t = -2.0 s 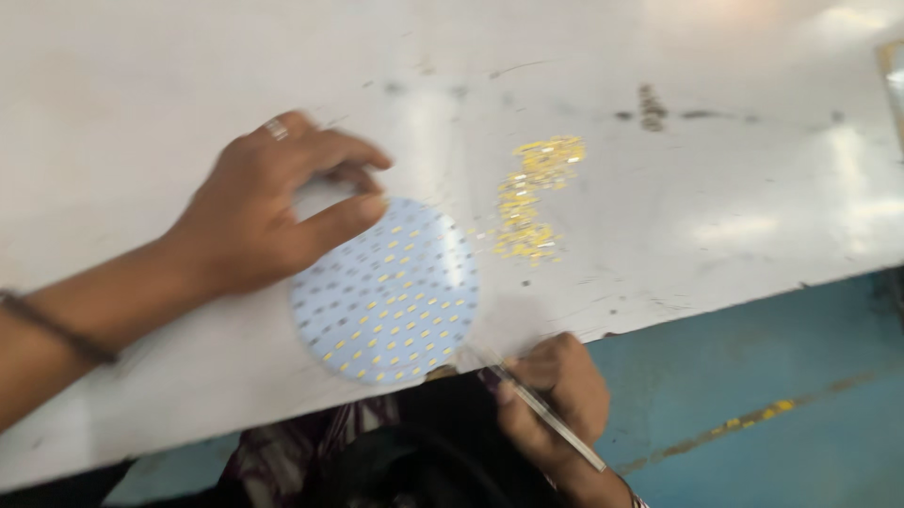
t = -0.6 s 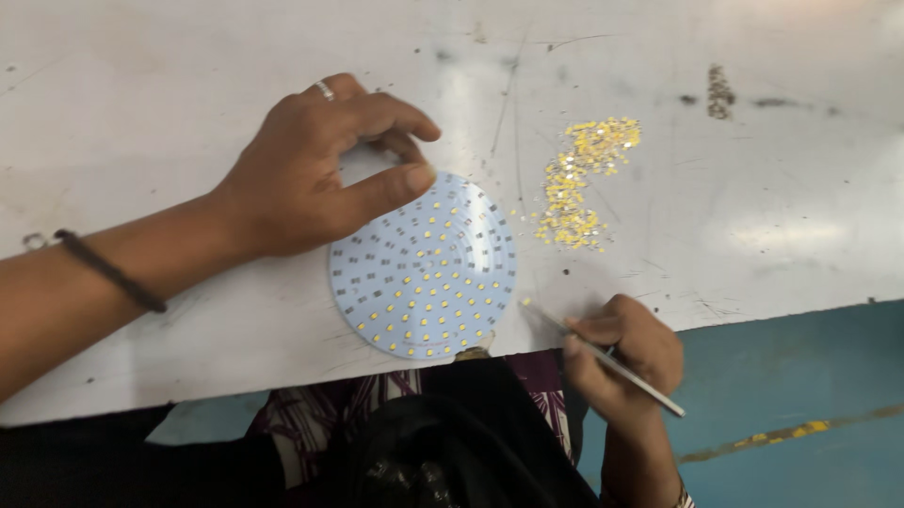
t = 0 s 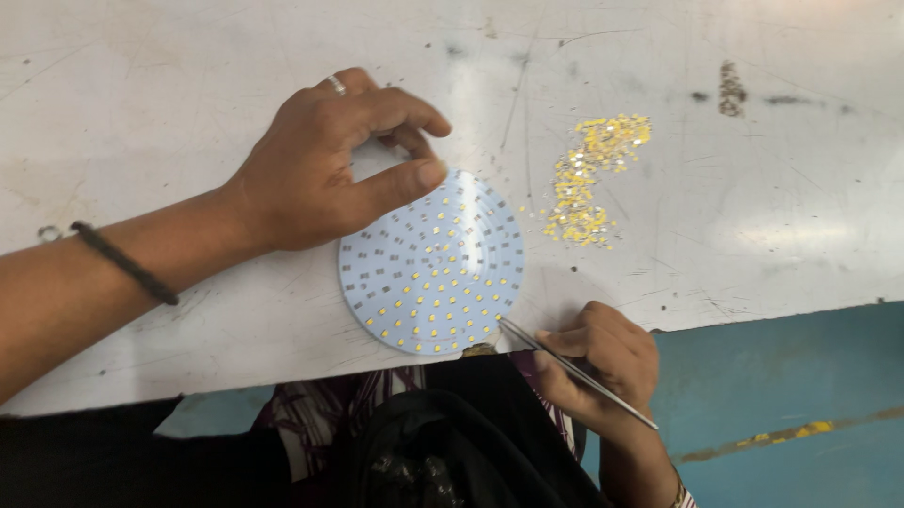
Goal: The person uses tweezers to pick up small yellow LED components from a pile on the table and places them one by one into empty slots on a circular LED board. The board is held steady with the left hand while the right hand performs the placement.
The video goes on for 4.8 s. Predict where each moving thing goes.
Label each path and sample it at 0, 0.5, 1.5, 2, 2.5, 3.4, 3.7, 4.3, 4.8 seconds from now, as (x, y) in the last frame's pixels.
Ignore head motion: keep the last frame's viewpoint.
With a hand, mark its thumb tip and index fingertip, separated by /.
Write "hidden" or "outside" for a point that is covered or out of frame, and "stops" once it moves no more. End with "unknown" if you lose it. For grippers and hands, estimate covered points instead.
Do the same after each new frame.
metal tweezers: (579, 374) (663, 320) (662, 316) (599, 357) (603, 346) (620, 303) (621, 302) (603, 324) (618, 290)
small yellow LED chip: hidden (601, 254) (601, 254) (510, 309) hidden hidden hidden hidden hidden
small yellow LED chip: hidden hidden hidden hidden hidden hidden (548, 244) (514, 291) hidden
left hand: (437, 186)/(434, 139) (425, 200)/(428, 149) (425, 201)/(426, 152) (435, 193)/(432, 146) stops
right hand: (534, 347)/(554, 344) (633, 293)/(643, 286) (636, 288)/(644, 281) (562, 340)/(574, 332) (564, 324)/(573, 311) (584, 280)/(594, 268) (585, 282)/(593, 270) (560, 319)/(571, 307) (581, 270)/(590, 260)

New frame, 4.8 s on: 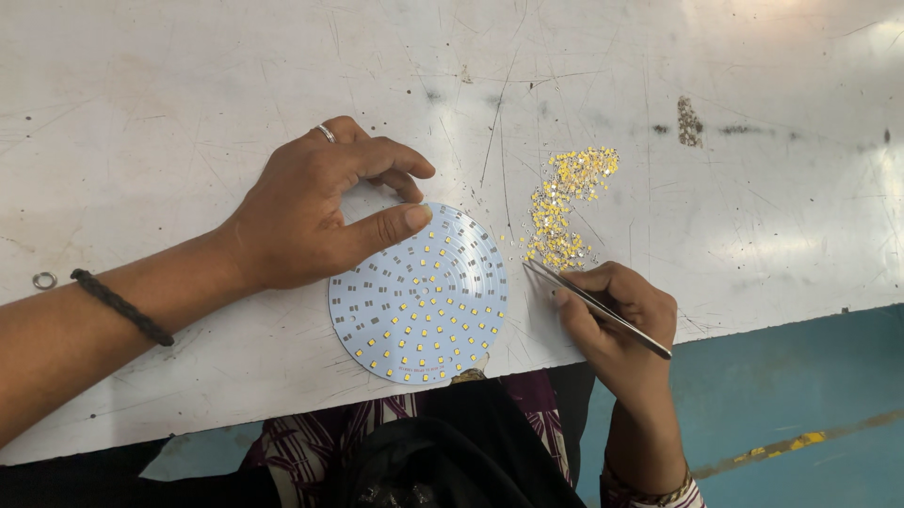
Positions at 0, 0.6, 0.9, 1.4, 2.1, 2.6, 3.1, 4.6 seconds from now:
metal tweezers: (599, 309) (597, 315) (598, 313) (597, 312) (543, 324) (541, 325) (587, 293) (548, 335)
small yellow LED chip: hidden hidden (520, 268) (520, 266) (452, 303) hidden hidden hidden
small yellow LED chip: hidden hidden hidden hidden hidden hidden (519, 240) (462, 307)
left hand: (428, 227)/(423, 182) (428, 228)/(424, 183) (428, 228)/(423, 183) (429, 233)/(426, 182) (428, 260)/(442, 178) (430, 248)/(438, 174) (424, 250)/(435, 175) (428, 248)/(433, 186)
right hand: (563, 290)/(572, 281) (560, 300)/(567, 288) (560, 301)/(570, 285) (560, 300)/(568, 284) (503, 327)/(514, 315) (501, 320)/(512, 307) (554, 271)/(558, 266) (507, 333)/(518, 319)

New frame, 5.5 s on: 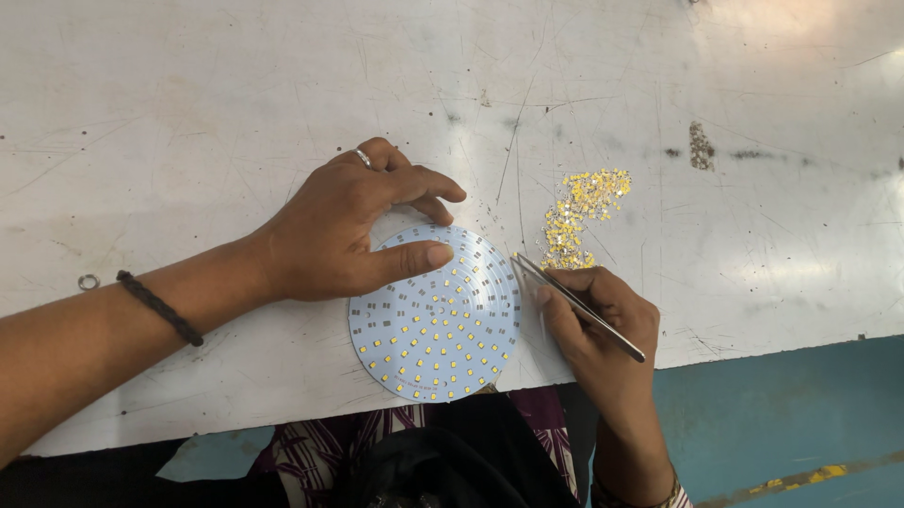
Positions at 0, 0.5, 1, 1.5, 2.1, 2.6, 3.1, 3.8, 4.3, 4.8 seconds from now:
metal tweezers: (581, 308) (581, 346) (580, 317) (575, 313) (611, 323) (603, 331) (617, 326) (618, 329) (524, 328) (515, 318)
small yellow LED chip: (513, 257) (493, 310) (489, 302) hidden hidden hidden hidden hidden hidden hidden
small yellow LED chip: hidden hidden hidden hidden hidden (538, 279) (538, 279) (532, 280) (396, 316) (387, 312)
right hand: (548, 290)/(554, 279) (540, 333)/(548, 324) (544, 325)/(545, 307) (548, 319)/(546, 303) (577, 309)/(583, 296) (565, 320)/(574, 304) (579, 309)/(588, 295) (579, 311)/(582, 297) (479, 328)/(488, 309) (470, 322)/(477, 303)

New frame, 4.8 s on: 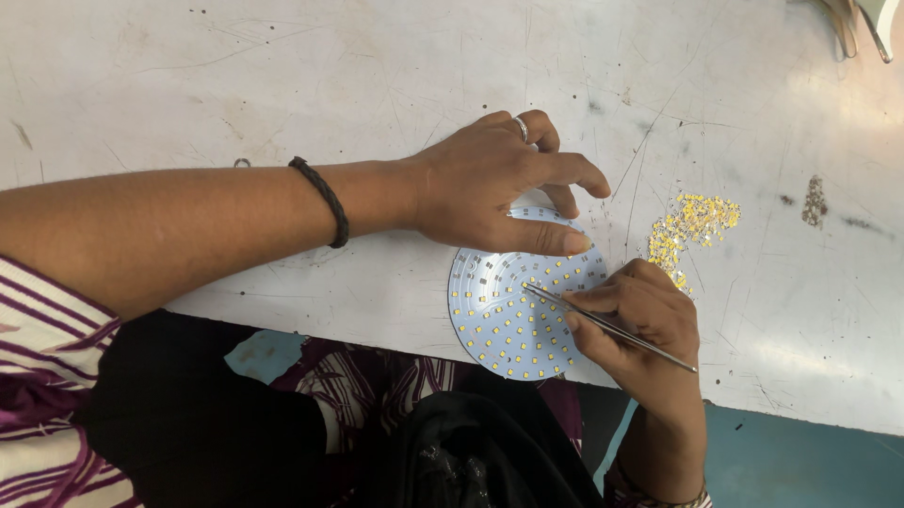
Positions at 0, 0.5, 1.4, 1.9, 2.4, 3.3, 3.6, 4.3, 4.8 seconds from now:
metal tweezers: (610, 327) (698, 355) (704, 371) (685, 352) (618, 370) (636, 370) (678, 363) (674, 356) (581, 372)
small yellow LED chip: hidden hidden hidden (627, 278) (553, 291) hidden hidden hidden hidden
small yellow LED chip: hidden hidden hidden hidden hidden hidden hidden (624, 280) (527, 290)
left hand: (575, 256)/(595, 196) (576, 260)/(596, 201) (566, 247)/(595, 189) (571, 256)/(596, 192) (574, 249)/(591, 195) (571, 245)/(588, 194) (574, 249)/(588, 194) (575, 249)/(589, 193) (576, 233)/(568, 194)
right hand: (561, 319)/(574, 302) (657, 322)/(664, 319) (672, 342)/(676, 333) (656, 324)/(665, 314) (593, 336)/(600, 331) (605, 327)/(614, 323) (655, 327)/(660, 323) (652, 324)/(661, 317) (547, 333)/(567, 329)

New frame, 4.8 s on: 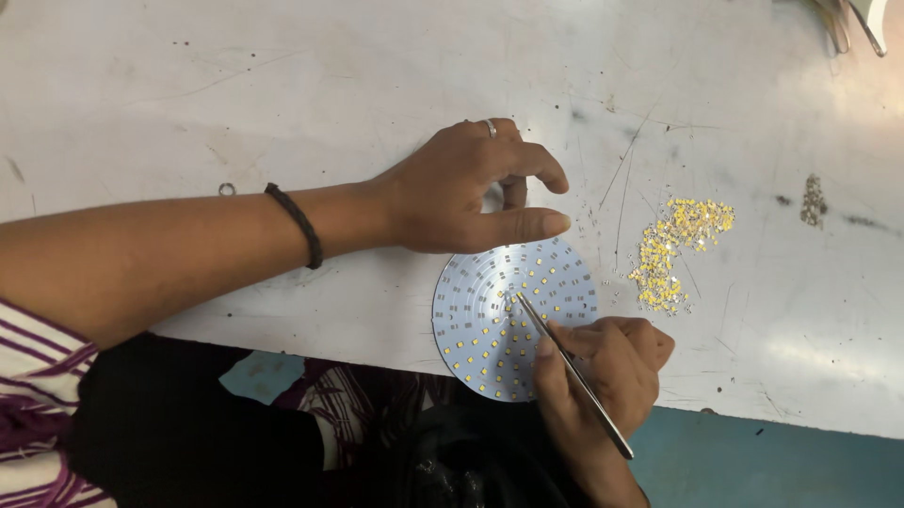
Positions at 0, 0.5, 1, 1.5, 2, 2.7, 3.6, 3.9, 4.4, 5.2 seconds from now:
metal tweezers: (575, 375) (561, 367) (677, 355) (674, 360) (665, 354) (693, 363) (580, 344) (609, 378) (556, 368) (576, 363)
small yellow LED chip: hidden hidden hidden (610, 279) (610, 279) (613, 293) (497, 294) hidden hidden hidden
left hand: (558, 235)/(552, 196) (556, 236)/(550, 196) (556, 246)/(568, 195) (556, 253)/(567, 203) (558, 256)/(568, 207) (554, 253)/(569, 206) (549, 259)/(570, 200) stops
right hand: (540, 337)/(560, 332) (525, 332)/(542, 329) (656, 317)/(662, 316) (646, 328)/(654, 318) (638, 323)/(650, 314) (651, 333)/(653, 323) (534, 331)/(549, 312) (556, 336)/(575, 335) (522, 329)/(545, 335) (540, 331)/(557, 324)

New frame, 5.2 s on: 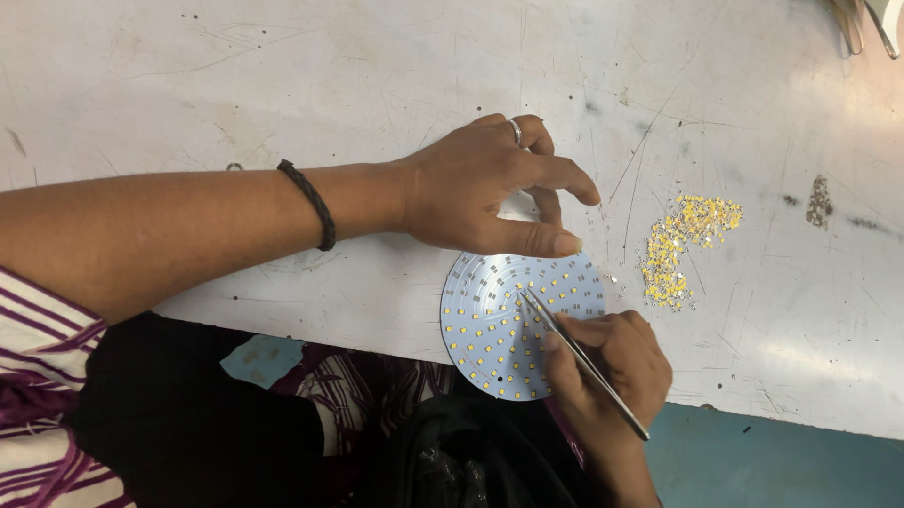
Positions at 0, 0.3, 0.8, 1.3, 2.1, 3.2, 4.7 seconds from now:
metal tweezers: (586, 364) (578, 361) (598, 372) (598, 343) (597, 343) (815, 408) (699, 409)
round pale blue LED board: (523, 316) (522, 316) (524, 313) (525, 315) (528, 316) (526, 255) (506, 269)
left hand: (568, 258)/(585, 204) (567, 259)/(583, 205) (566, 265)/(593, 200) (573, 252)/(607, 188) (575, 261)/(604, 194) (453, 131)/(450, 125) (454, 185)/(460, 114)
right hand: (551, 330)/(568, 324) (541, 326)/(558, 321) (551, 345)/(569, 334) (553, 340)/(564, 314) (557, 336)/(570, 313) (789, 411)/(761, 389) (675, 376)/(676, 369)

